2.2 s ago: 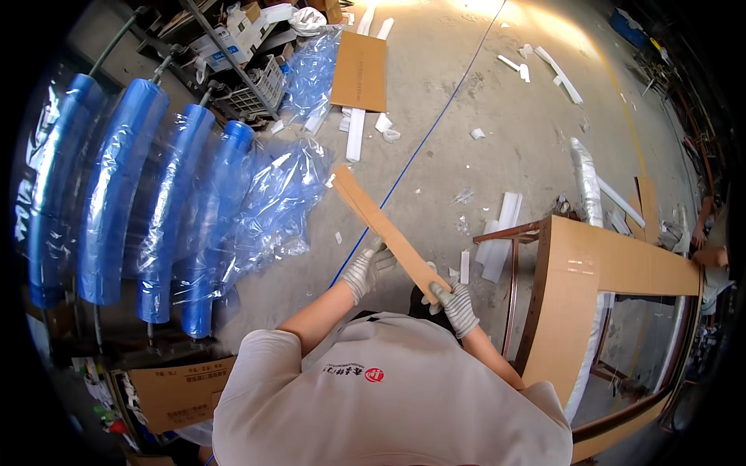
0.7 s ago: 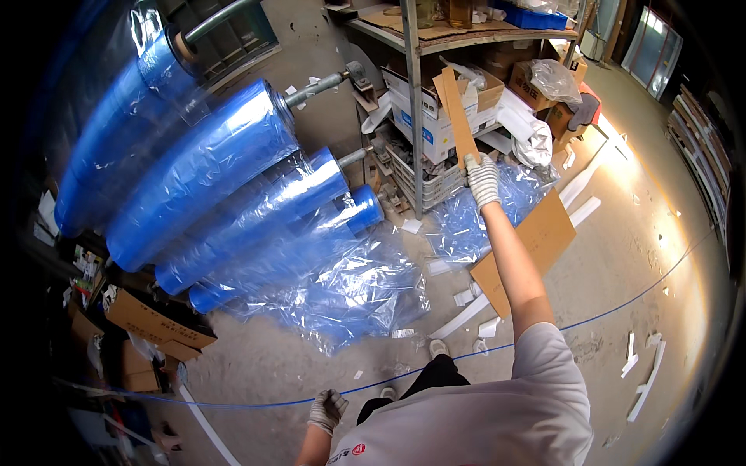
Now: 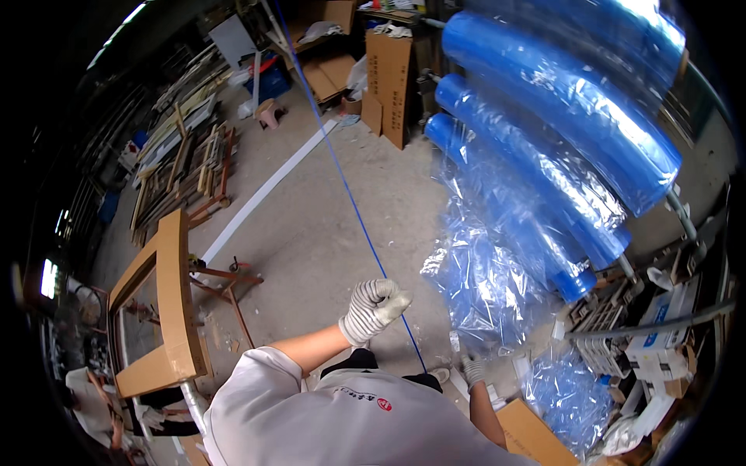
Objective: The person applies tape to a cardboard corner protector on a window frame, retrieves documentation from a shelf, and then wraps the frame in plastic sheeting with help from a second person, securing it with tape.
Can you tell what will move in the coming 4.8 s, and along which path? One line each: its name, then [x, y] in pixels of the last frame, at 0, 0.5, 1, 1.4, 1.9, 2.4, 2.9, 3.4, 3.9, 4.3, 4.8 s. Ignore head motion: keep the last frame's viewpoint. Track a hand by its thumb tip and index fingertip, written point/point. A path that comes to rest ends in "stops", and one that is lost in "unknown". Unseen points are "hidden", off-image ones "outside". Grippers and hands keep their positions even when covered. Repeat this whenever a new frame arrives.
black tape dispenser with yellowish tape roll: hidden hidden hidden hidden hidden [163, 243] [163, 243] [169, 239] [121, 200] [122, 213] [130, 214]
right hand: [466, 354]/[471, 352] [361, 325]/[367, 325] [288, 270]/[295, 268] [287, 230]/[293, 231] [225, 210]/[232, 215] [180, 240]/[184, 244] [202, 268]/[211, 270] [200, 261]/[209, 263] [133, 187]/[129, 201] [147, 220]/[154, 227] [164, 218]/[169, 219]

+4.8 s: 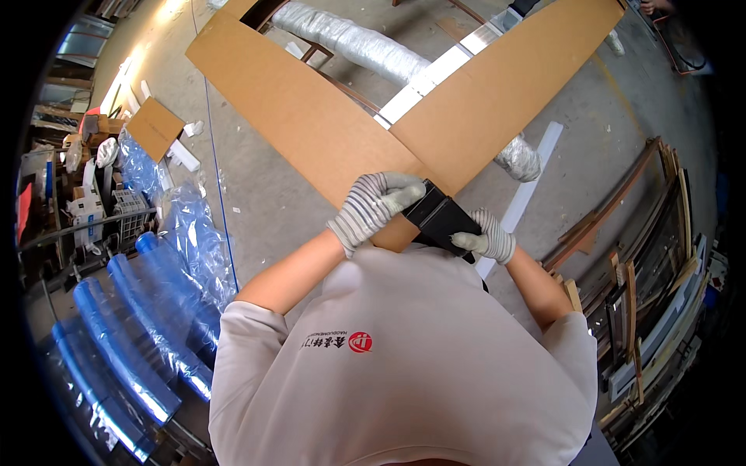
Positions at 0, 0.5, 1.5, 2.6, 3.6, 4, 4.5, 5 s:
black tape dispenser with yellowish tape roll: [442, 220] [517, 197] [477, 237] [491, 210] [509, 251] [488, 250] [490, 229] [492, 214]
left hand: [419, 186]/[417, 184] [459, 193]/[455, 167] [432, 200]/[437, 207] [369, 199]/[390, 204] [423, 232]/[424, 226] [370, 198]/[358, 188] [370, 211]/[393, 219] [253, 143]/[261, 132]
right hand: [453, 241]/[456, 241] [506, 196]/[483, 190] [477, 257]/[470, 256] [442, 235]/[448, 241] [461, 271]/[459, 270] [447, 275]/[452, 270] [394, 217]/[396, 215] [436, 217]/[445, 221]

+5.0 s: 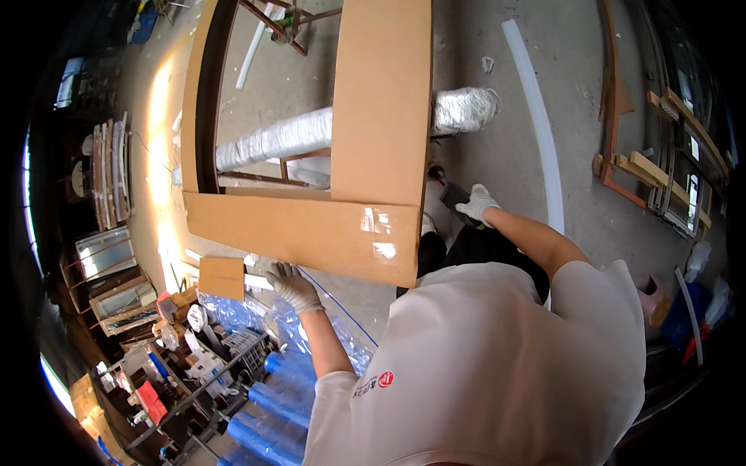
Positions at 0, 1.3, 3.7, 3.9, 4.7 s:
long blue hose: [344, 309] [344, 309] [344, 309] [344, 309] outside
left hand: [269, 270]/[274, 253] [424, 207]/[408, 175] unknown
right hand: [459, 207]/[473, 203] [514, 197]/[514, 195] [511, 456]/[507, 463] outside [491, 456]/[490, 455]

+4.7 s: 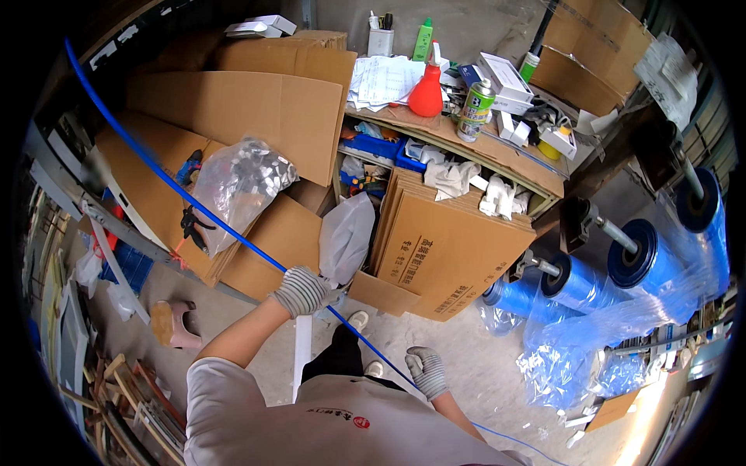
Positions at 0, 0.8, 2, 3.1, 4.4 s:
long blue hose: [274, 263] [285, 211] [271, 217] stops
sheaf of white printed papers: [385, 82] [385, 82] [379, 99] [465, 346] [443, 37]
white printed label on long backing sheet: hidden hidden hidden [402, 311] [387, 271]
left hand: [328, 294]/[318, 290] [345, 230]/[333, 227] [368, 188]/[337, 162] [409, 288]/[426, 275] [363, 277]/[366, 272]
right hand: [407, 359]/[409, 354] [429, 203]/[432, 185] [405, 157]/[397, 136] [446, 334]/[453, 327] [432, 59]/[425, 49]

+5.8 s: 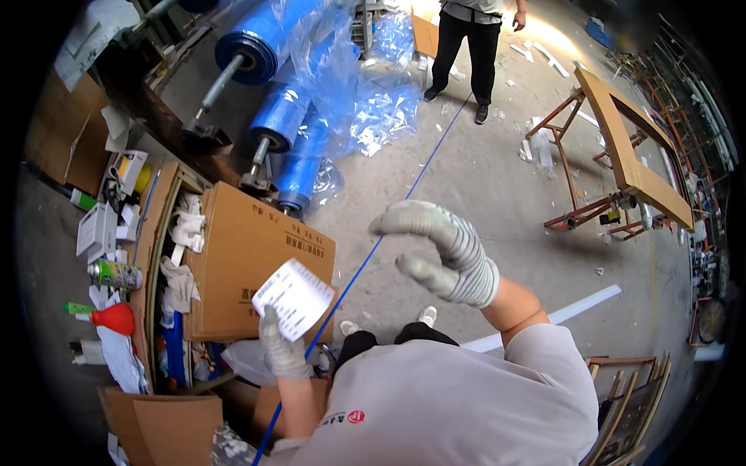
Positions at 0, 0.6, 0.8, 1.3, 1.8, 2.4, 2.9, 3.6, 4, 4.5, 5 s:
white printed label on long backing sheet: [294, 299] [539, 205] [573, 210] [598, 222] [566, 182] [531, 105] [517, 79] [523, 94] [594, 159] [657, 194] [661, 211]
square white printed label: hidden [611, 211] [630, 211] [631, 200] [645, 243] [630, 226] [630, 200] [656, 192] [675, 218] [692, 215] [690, 213]
left hand: [275, 307]/[282, 288] [541, 219]/[548, 222] [578, 215]/[584, 226] [606, 199]/[608, 217] [563, 170]/[558, 170] [533, 94]/[514, 76] [519, 72]/[503, 61] [521, 89]/[521, 88] [596, 152]/[596, 155] [661, 193]/[650, 201] [665, 214]/[663, 214]
right hand: [397, 269]/[381, 230] [565, 247]/[552, 240] [597, 251]/[585, 253] [620, 241]/[614, 248] [644, 265]/[639, 265] [629, 247]/[630, 238] [631, 217]/[631, 213] [648, 213]/[646, 213] [662, 230]/[661, 232] [672, 221]/[669, 220] [671, 230]/[664, 227]

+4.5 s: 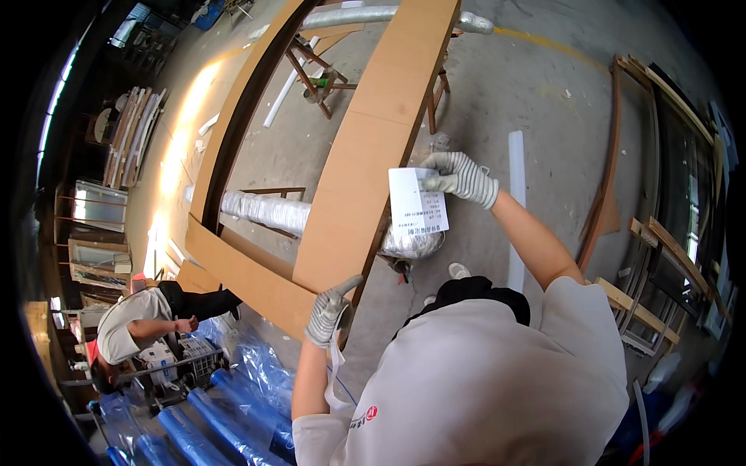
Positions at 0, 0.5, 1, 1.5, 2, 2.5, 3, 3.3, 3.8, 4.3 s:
white printed label on long backing sheet: [338, 367] [381, 305] [414, 238] [405, 249] [409, 262] [419, 285] [359, 312] [345, 406] outside outside
square white printed label: [417, 199] [406, 209] [465, 65] [449, 53] [439, 60] [440, 48] [436, 51] [436, 51] hidden hidden
left hand: [339, 296]/[360, 293] [397, 236]/[398, 242] [400, 168]/[405, 177] [381, 189]/[388, 198] [382, 202]/[388, 211] [391, 231]/[399, 237] [295, 318]/[298, 317] [294, 436]/[293, 429] outside outside
right hand: [425, 186]/[421, 178] [448, 199]/[436, 192] [467, 100]/[466, 102] [445, 73]/[441, 78] [436, 86]/[439, 90] [441, 57]/[430, 65] [422, 79]/[422, 93] [416, 333]/[392, 324] outside outside

